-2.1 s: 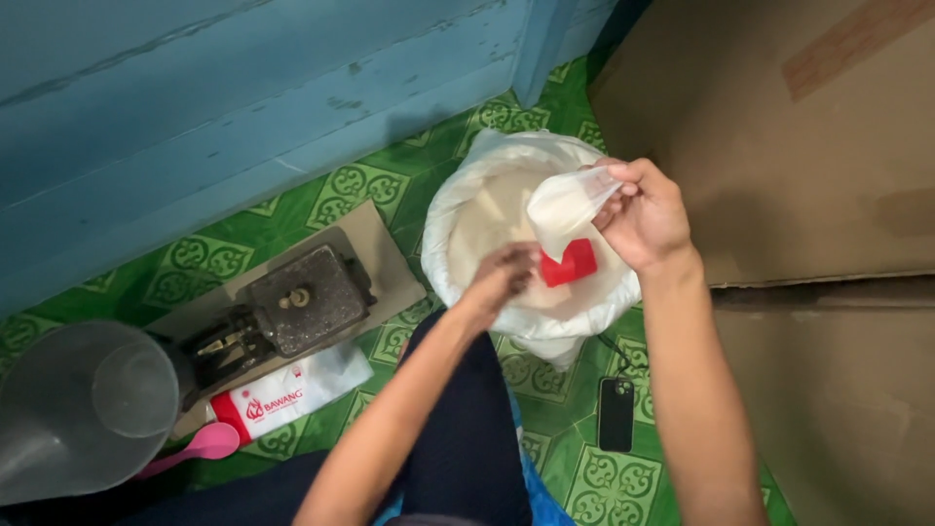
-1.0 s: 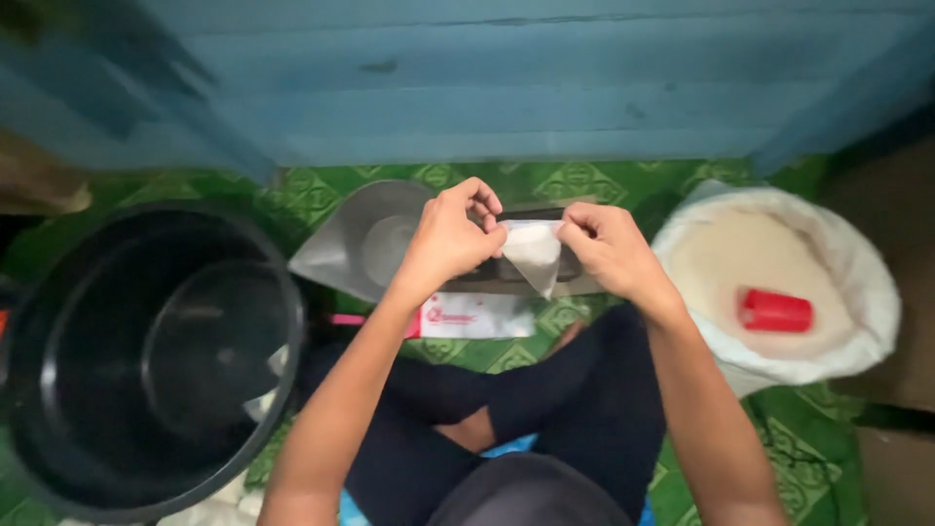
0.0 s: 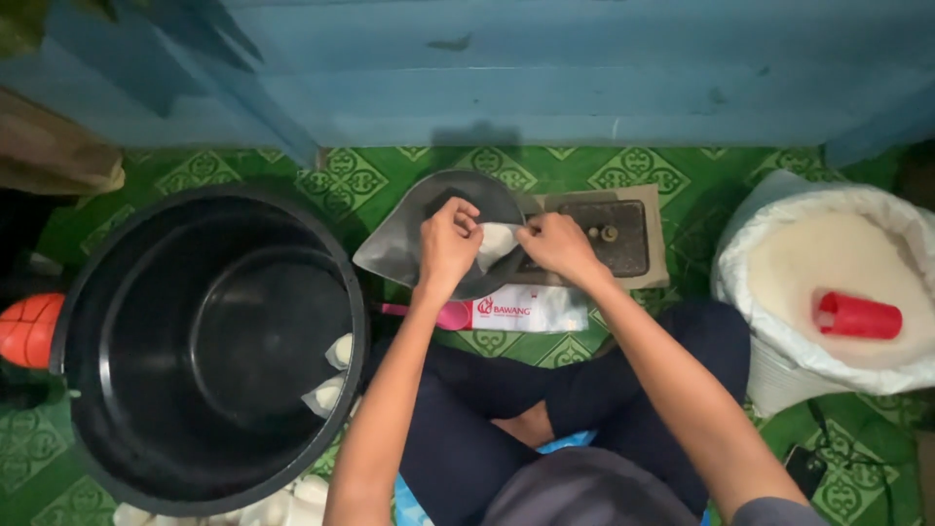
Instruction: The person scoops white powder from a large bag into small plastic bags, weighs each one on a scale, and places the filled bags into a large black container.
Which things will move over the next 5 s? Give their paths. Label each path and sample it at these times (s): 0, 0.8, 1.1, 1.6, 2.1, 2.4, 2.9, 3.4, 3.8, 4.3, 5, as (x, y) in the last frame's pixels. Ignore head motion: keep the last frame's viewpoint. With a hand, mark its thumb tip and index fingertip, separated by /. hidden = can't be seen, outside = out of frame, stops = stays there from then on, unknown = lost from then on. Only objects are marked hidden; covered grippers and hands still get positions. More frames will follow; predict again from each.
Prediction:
red plastic cup: (859, 316) (859, 316) (859, 316) (859, 316) (859, 316) (859, 316) (859, 316) (859, 315) (859, 312) (854, 313) (867, 284)
left hand: (476, 231)/(475, 217) (499, 231)/(480, 206) (505, 237)/(479, 206) (501, 245)/(478, 209) (491, 262)/(478, 239) (626, 282)/(628, 265) (897, 295)/(872, 253) (924, 309)/(928, 274) (779, 373)/(778, 361) (771, 382)/(772, 373) (773, 372)/(766, 366)
right hand: (524, 233)/(538, 253) (518, 235)/(525, 208) (511, 220)/(509, 212) (523, 222)/(519, 210) (523, 231)/(524, 227) (665, 223)/(655, 220) outside (877, 301)/outside (843, 310)/(912, 322) (850, 291)/(912, 316) (867, 299)/outside

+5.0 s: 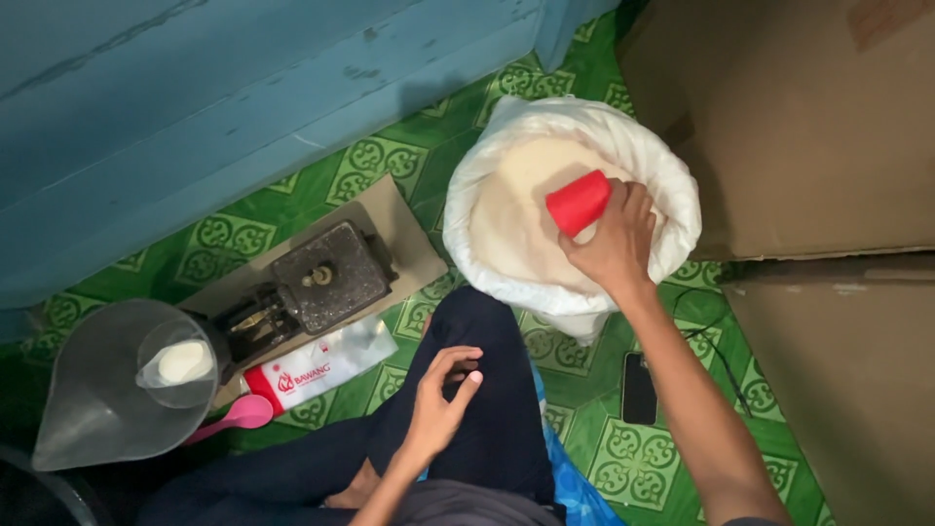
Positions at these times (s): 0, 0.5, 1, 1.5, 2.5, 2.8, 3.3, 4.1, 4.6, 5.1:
red plastic cup: (579, 202) (619, 184) (472, 225) (257, 289) (235, 290) (240, 294) (246, 292) (253, 279) (260, 262) (266, 266)
left hand: (478, 371)/(483, 358) (418, 417)/(420, 400) (327, 481)/(330, 459) (196, 487)/(184, 464) (199, 384)/(162, 371) (194, 383)/(161, 373) (199, 376)/(164, 370) (187, 385)/(154, 378) (189, 379)/(162, 367) (196, 379)/(179, 383)
right hand: (562, 232)/(610, 189) (600, 203)/(625, 195) (409, 270)/(446, 247) (163, 380)/(188, 309) (196, 373)/(155, 302) (202, 377)/(169, 307) (188, 372)/(178, 302) (178, 345)/(200, 294) (158, 324)/(212, 282) (160, 328)/(228, 296)

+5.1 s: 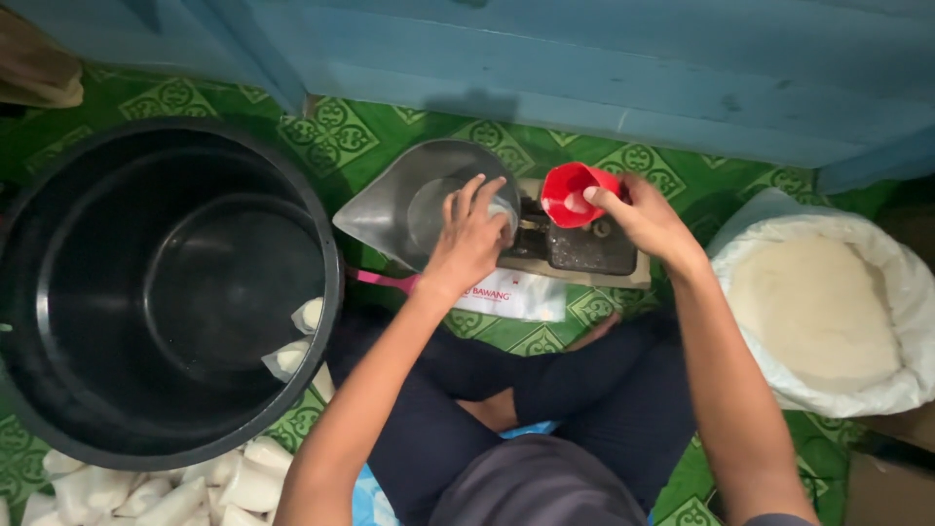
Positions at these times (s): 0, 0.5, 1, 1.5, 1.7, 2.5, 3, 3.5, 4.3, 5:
red plastic cup: (579, 194) (593, 202) (594, 206) (591, 211) (594, 210) (591, 212) (592, 211) (589, 211) stops
left hand: (507, 243)/(498, 238) (507, 212)/(508, 182) (509, 194)/(514, 183) (497, 195)/(503, 179) (502, 205)/(499, 175) (489, 214)/(495, 191) (484, 317)/(477, 268) (489, 327)/(478, 275) stops

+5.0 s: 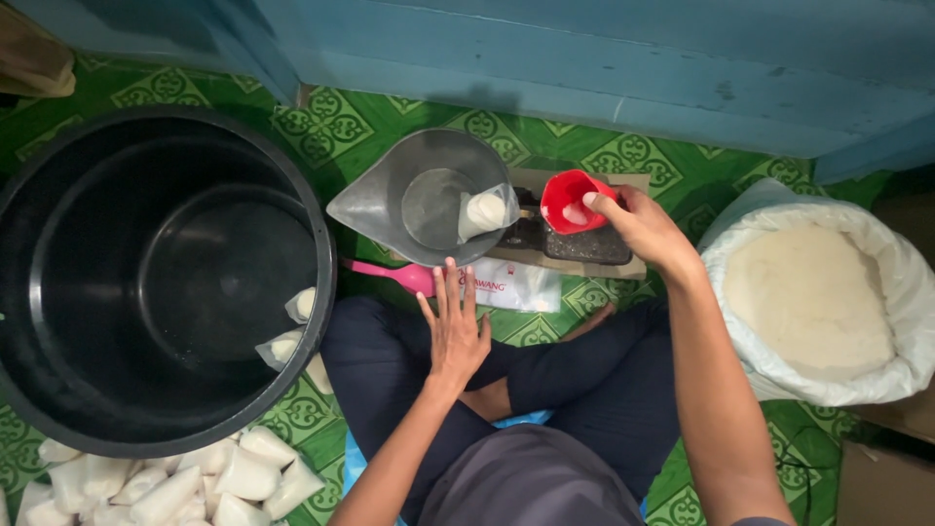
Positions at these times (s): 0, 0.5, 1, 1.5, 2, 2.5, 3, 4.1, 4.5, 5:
red plastic cup: (577, 202) (576, 201) (576, 203) (574, 203) (569, 195) (537, 181) (529, 178) (529, 180) (542, 184) (547, 185)
left hand: (481, 318)/(470, 268) (481, 318)/(470, 269) (480, 320)/(470, 271) (480, 321)/(470, 273) (502, 359)/(501, 322) (494, 370)/(492, 338) (490, 366)/(487, 334) stops
right hand: (579, 198)/(594, 202) (577, 196)/(593, 202) (575, 198)/(592, 204) (572, 199)/(589, 201) (555, 198)/(588, 194) (516, 215)/(570, 165) (505, 214)/(567, 166) (502, 211)/(566, 169) (523, 198)/(582, 171) (527, 199)/(586, 178)

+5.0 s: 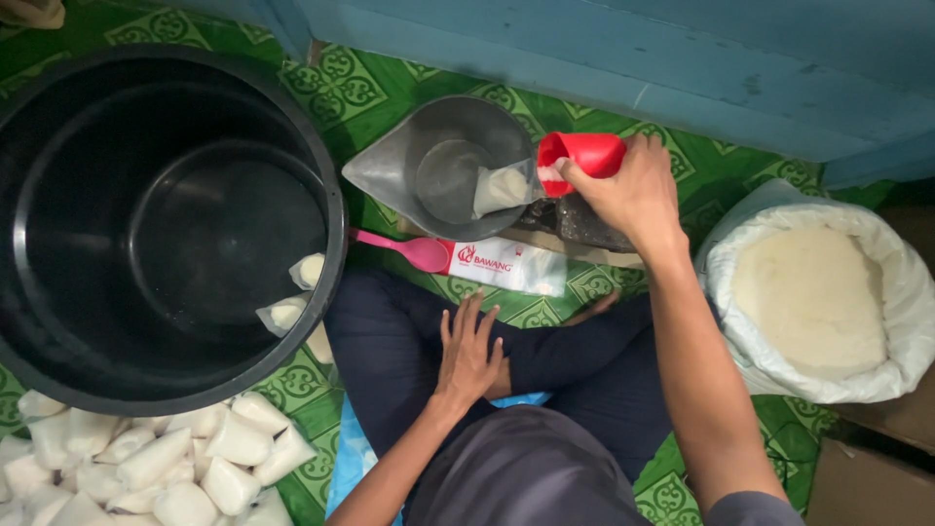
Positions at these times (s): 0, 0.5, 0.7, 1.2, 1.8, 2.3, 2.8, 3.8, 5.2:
red plastic cup: (579, 161) (573, 160) (563, 157) (557, 157) (571, 162) stops
right hand: (558, 173)/(619, 156) (550, 177)/(617, 150) (532, 184)/(606, 147) (525, 185)/(598, 149) (550, 177)/(615, 157) stops

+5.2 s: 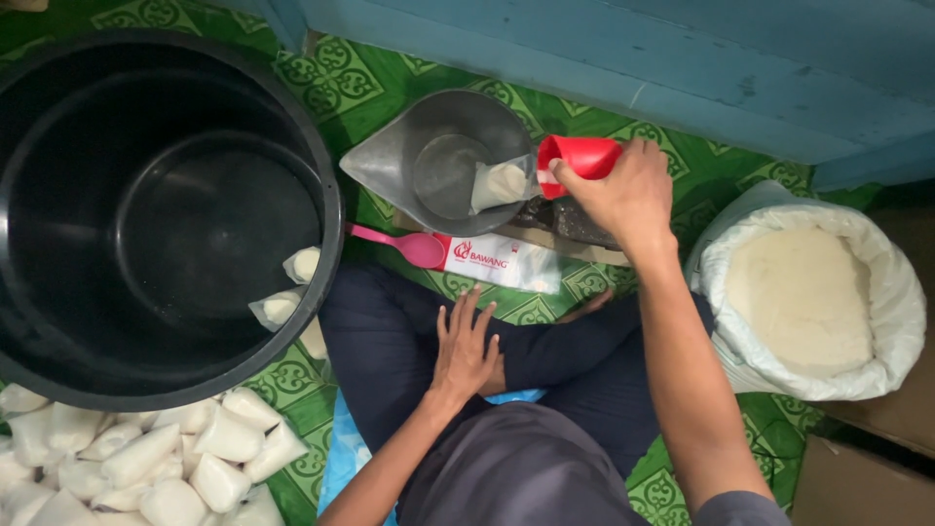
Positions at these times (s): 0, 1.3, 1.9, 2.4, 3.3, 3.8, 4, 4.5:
right hand: (553, 172)/(620, 158) (547, 171)/(608, 158) (549, 171)/(609, 172) (548, 167)/(608, 171) (547, 168)/(609, 172) (549, 168)/(608, 174) (548, 168)/(607, 174) (547, 172)/(620, 154)

